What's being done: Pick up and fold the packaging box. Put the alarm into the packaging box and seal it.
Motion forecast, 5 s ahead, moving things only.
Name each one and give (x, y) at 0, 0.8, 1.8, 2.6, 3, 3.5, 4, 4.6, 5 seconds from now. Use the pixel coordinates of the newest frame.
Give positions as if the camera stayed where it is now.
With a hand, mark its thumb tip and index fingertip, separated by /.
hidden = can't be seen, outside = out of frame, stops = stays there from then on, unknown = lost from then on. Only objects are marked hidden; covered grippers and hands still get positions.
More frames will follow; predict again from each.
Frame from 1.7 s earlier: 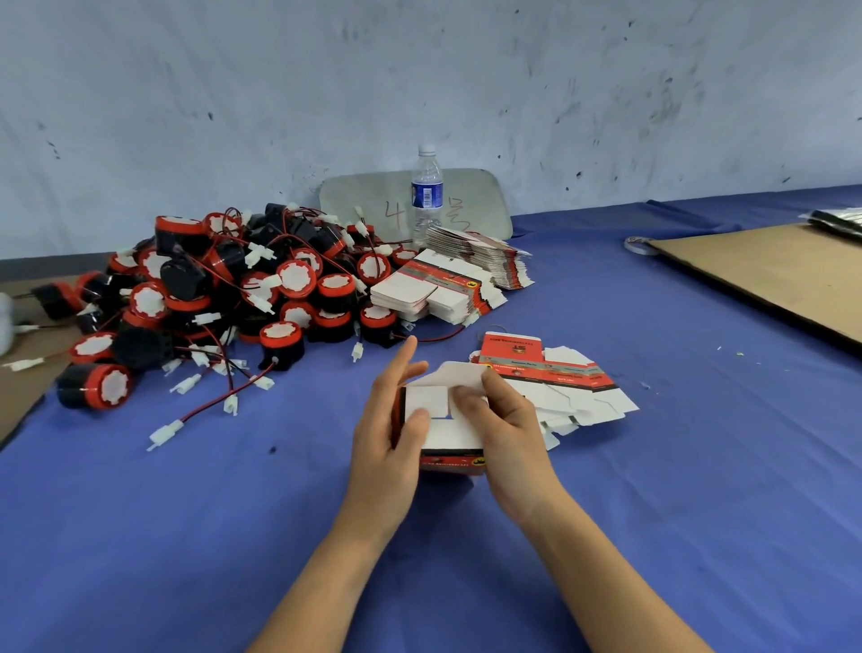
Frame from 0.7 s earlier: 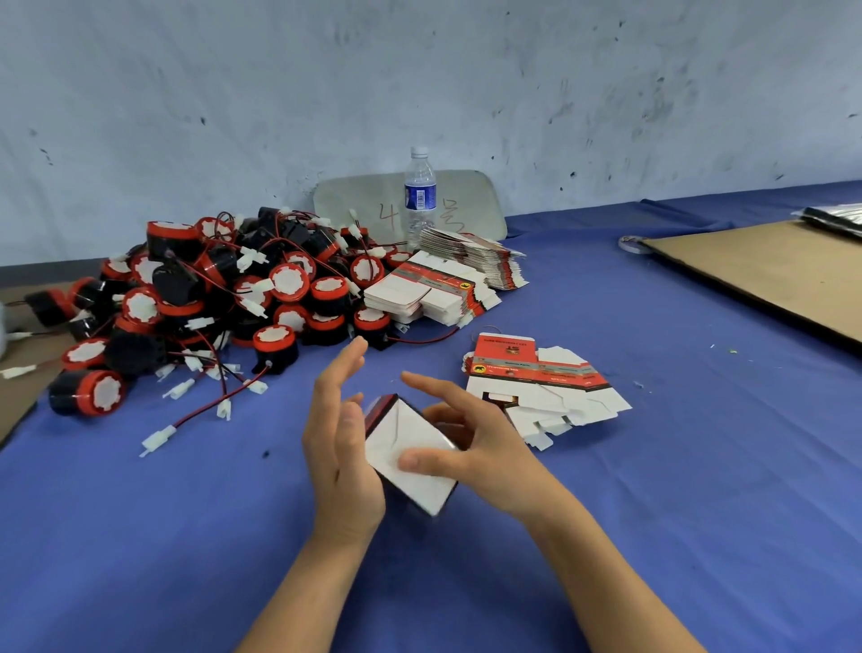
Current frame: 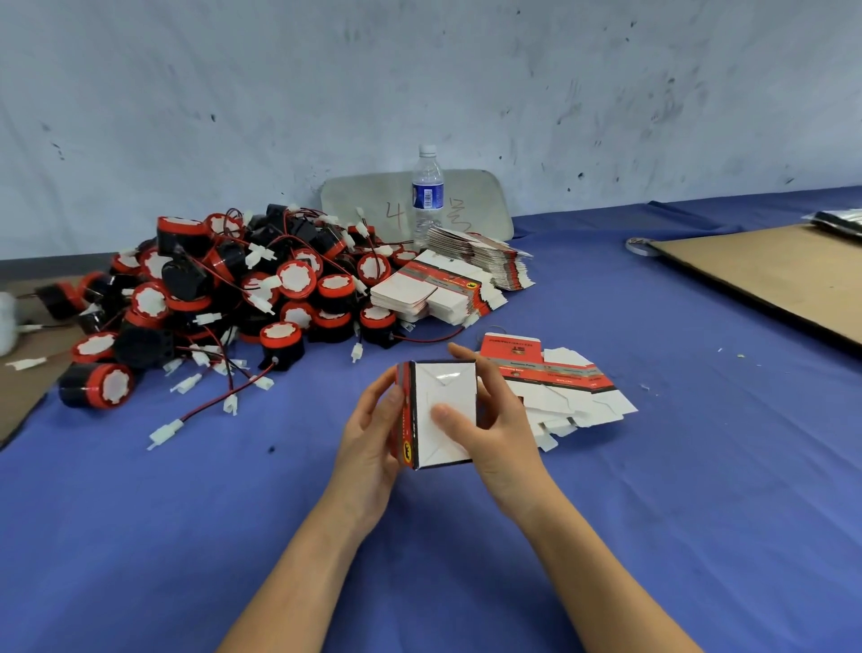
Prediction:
red and white packaging box: (439, 413) (443, 413) (423, 464) (423, 464) (423, 464) (423, 464) (423, 464) (408, 434) (400, 428)
red and black wired alarm: (280, 343) (280, 343) (285, 336) (355, 339) (375, 415) (415, 406) (402, 430) (402, 441) (406, 436)
left hand: (402, 387)/(410, 370) (409, 395)/(408, 370) (304, 338)/(281, 307) (383, 319)/(311, 341) (387, 393)/(355, 381) (435, 415)/(394, 349) (438, 435)/(390, 405) (420, 432)/(397, 417) (431, 431)/(406, 391)
right hand: (428, 411)/(442, 349) (452, 411)/(446, 349) (431, 413)/(422, 374) (449, 401)/(495, 346) (483, 395)/(468, 359) (484, 388)/(457, 376) (488, 375)/(500, 327) (485, 381)/(544, 329) (435, 427)/(417, 409)

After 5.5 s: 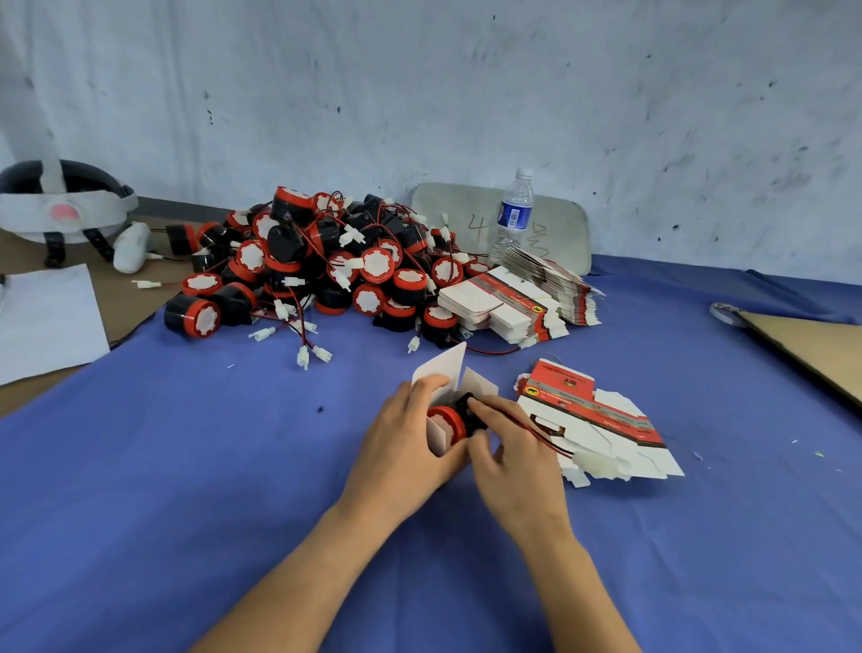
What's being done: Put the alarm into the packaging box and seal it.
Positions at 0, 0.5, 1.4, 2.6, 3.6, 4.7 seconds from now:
red and white packaging box: (448, 404) (462, 407) (465, 431) (466, 431) (470, 426) (442, 438)
red and black wired alarm: (453, 423) (463, 427) (464, 427) (463, 439) (467, 441) (455, 439)
left hand: (474, 436)/(451, 374) (464, 454)/(466, 380) (499, 450)/(457, 407) (466, 437)/(470, 403) (481, 444)/(477, 383) (453, 410)/(473, 375)
right hand: (471, 425)/(464, 396) (440, 434)/(471, 413) (506, 405)/(518, 388) (498, 394)/(510, 403) (488, 422)/(494, 433) (474, 444)/(461, 450)

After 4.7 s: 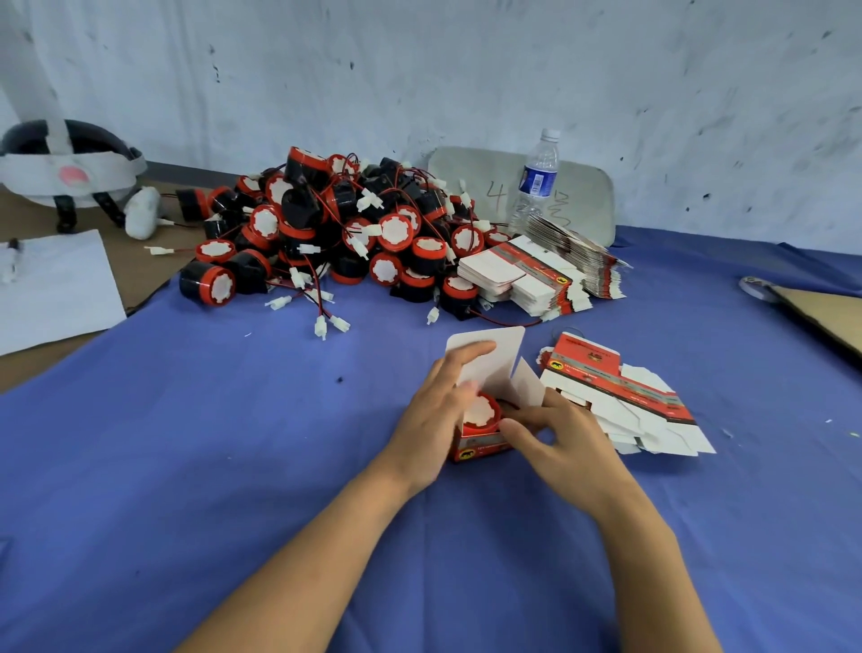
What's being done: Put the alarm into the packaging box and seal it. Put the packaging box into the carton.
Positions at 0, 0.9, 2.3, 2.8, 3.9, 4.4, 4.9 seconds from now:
red and white packaging box: (485, 411) (479, 417) (486, 420) (488, 420) (507, 412) (696, 404) hidden
left hand: (481, 382)/(500, 347) (466, 390)/(479, 322) (480, 435)/(495, 414) (485, 431)/(500, 415) (522, 437)/(498, 401) (507, 393)/(513, 387) (487, 383)/(514, 380)
right hand: (499, 418)/(485, 423) (493, 407)/(482, 398) (493, 419)/(485, 389) (501, 415)/(481, 402) (526, 387)/(516, 391) (742, 375)/(647, 360) (844, 373)/(774, 367)

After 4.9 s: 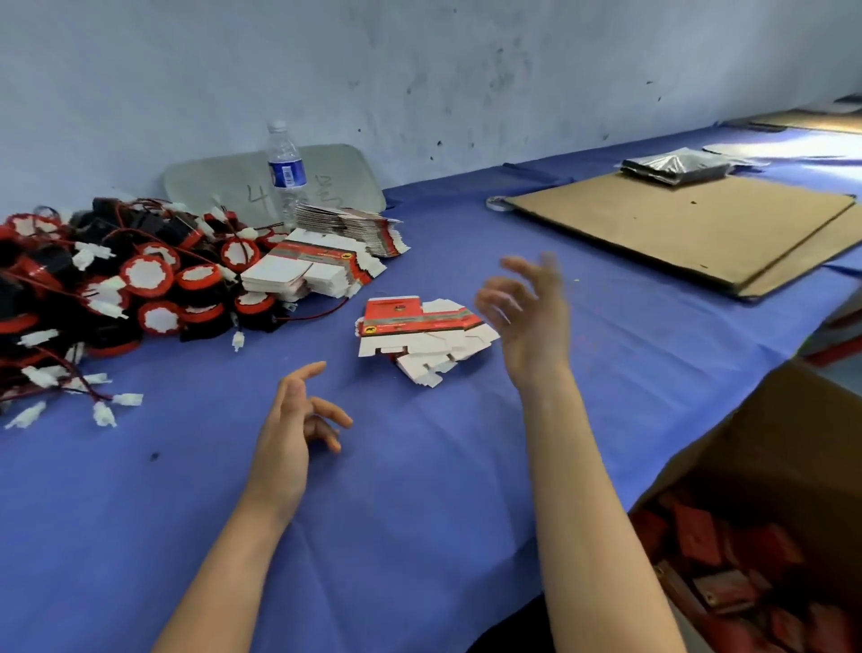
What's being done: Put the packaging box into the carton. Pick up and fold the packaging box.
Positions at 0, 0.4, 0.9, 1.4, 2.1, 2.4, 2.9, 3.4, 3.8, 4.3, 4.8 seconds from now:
red and white packaging box: (420, 326) (414, 323) (383, 285) (306, 355) (296, 337) (303, 355) (277, 366) (274, 353) (283, 352) (299, 357) (290, 363)
left hand: (299, 378)/(332, 362) (296, 380)/(332, 366) (328, 369)/(328, 352) (294, 370)/(316, 368) (304, 365)/(289, 355) (291, 372)/(272, 355) (236, 358)/(256, 339) (181, 343)/(275, 337) (249, 344)/(253, 322) (286, 357)/(274, 332) (291, 372)/(266, 356)
right hand: (523, 246)/(493, 260) (369, 346)/(383, 326) (457, 263)/(441, 278) (330, 331)/(380, 290) (299, 379)/(333, 267) (323, 356)/(337, 313) (350, 353)/(312, 317) (308, 372)/(306, 324) (312, 353)/(307, 325) (342, 341)/(329, 328) (336, 338)/(319, 297)

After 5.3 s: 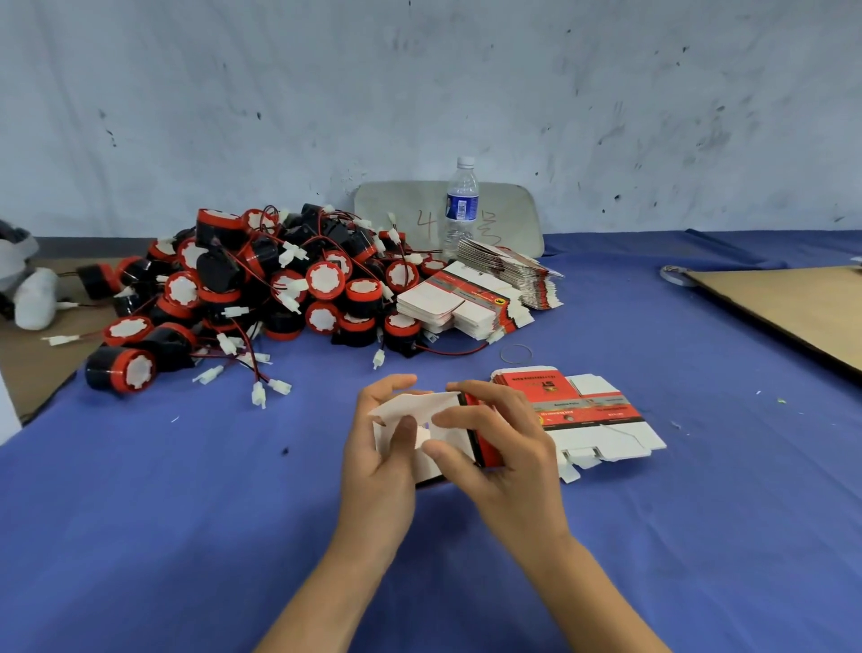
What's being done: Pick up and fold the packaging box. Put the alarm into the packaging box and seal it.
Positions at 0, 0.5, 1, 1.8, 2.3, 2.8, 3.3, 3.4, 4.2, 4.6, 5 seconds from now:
red and white packaging box: (434, 434) (468, 416) (465, 410) (468, 433) (459, 445) (469, 441) (472, 434) (470, 433) (436, 445) (459, 427) (443, 448)
red and black wired alarm: (121, 369) (121, 369) (121, 369) (121, 369) (121, 369) (121, 369) (121, 369) (121, 369) (121, 369) (106, 366) (146, 338)
left hand: (408, 410)/(415, 378) (449, 425)/(425, 379) (470, 441)/(464, 389) (522, 485)/(467, 399) (493, 498)/(434, 365) (504, 497)/(446, 368) (498, 496)/(440, 370) (493, 490)/(431, 368) (472, 483)/(424, 370) (163, 366)/(135, 318) (118, 323)/(141, 302)
right hand: (427, 429)/(435, 419) (463, 410)/(467, 388) (499, 398)/(468, 376) (486, 415)/(473, 408) (466, 432)/(455, 368) (469, 429)/(452, 372) (486, 419)/(457, 362) (484, 409)/(456, 362) (449, 473)/(473, 344) (415, 482)/(403, 431) (444, 431)/(437, 411)

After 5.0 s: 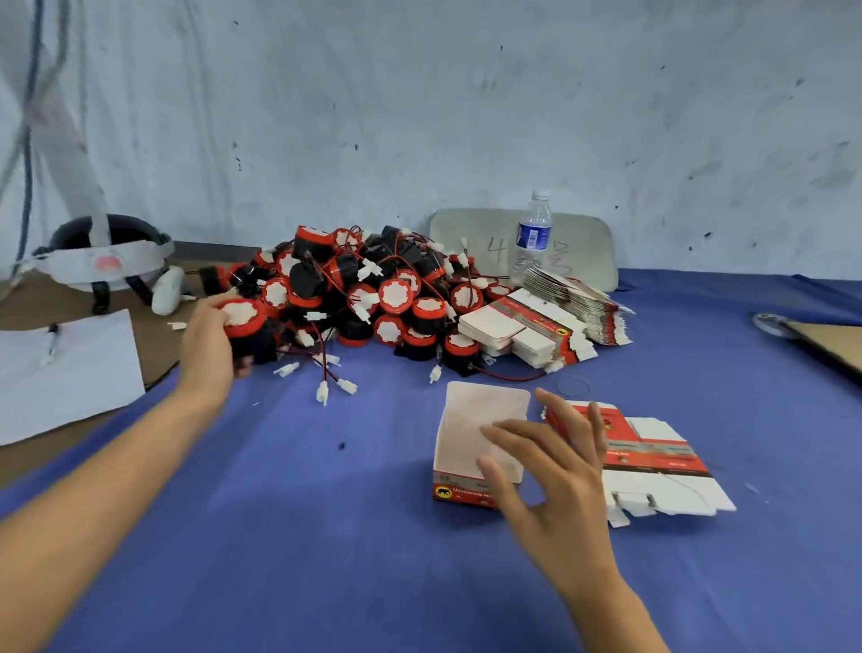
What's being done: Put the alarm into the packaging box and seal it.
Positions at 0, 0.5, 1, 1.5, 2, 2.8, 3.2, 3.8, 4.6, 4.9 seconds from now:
red and white packaging box: (477, 451) (477, 451) (477, 451) (477, 451) (477, 451) (480, 460) (480, 445) (481, 434) (476, 431) (471, 441)
red and black wired alarm: (245, 330) (463, 426) (446, 422) (451, 442) (476, 450) (473, 464) (488, 465) (483, 447) (483, 458) (473, 453)
left hand: (227, 315)/(245, 300) (465, 402)/(478, 393) (484, 443)/(464, 382) (500, 472)/(481, 414) (501, 488)/(492, 419) (486, 458)/(476, 466) (483, 464)/(495, 444) (493, 472)/(536, 422) (482, 462)/(511, 402) (455, 431)/(462, 375)
right hand: (487, 447)/(483, 428) (557, 423)/(576, 374) (585, 410)/(575, 427) (559, 420)/(552, 441) (554, 423)/(553, 424) (552, 418)/(531, 438) (510, 441)/(506, 464) (505, 442)/(496, 420) (490, 445)/(480, 418) (491, 448)/(487, 448)

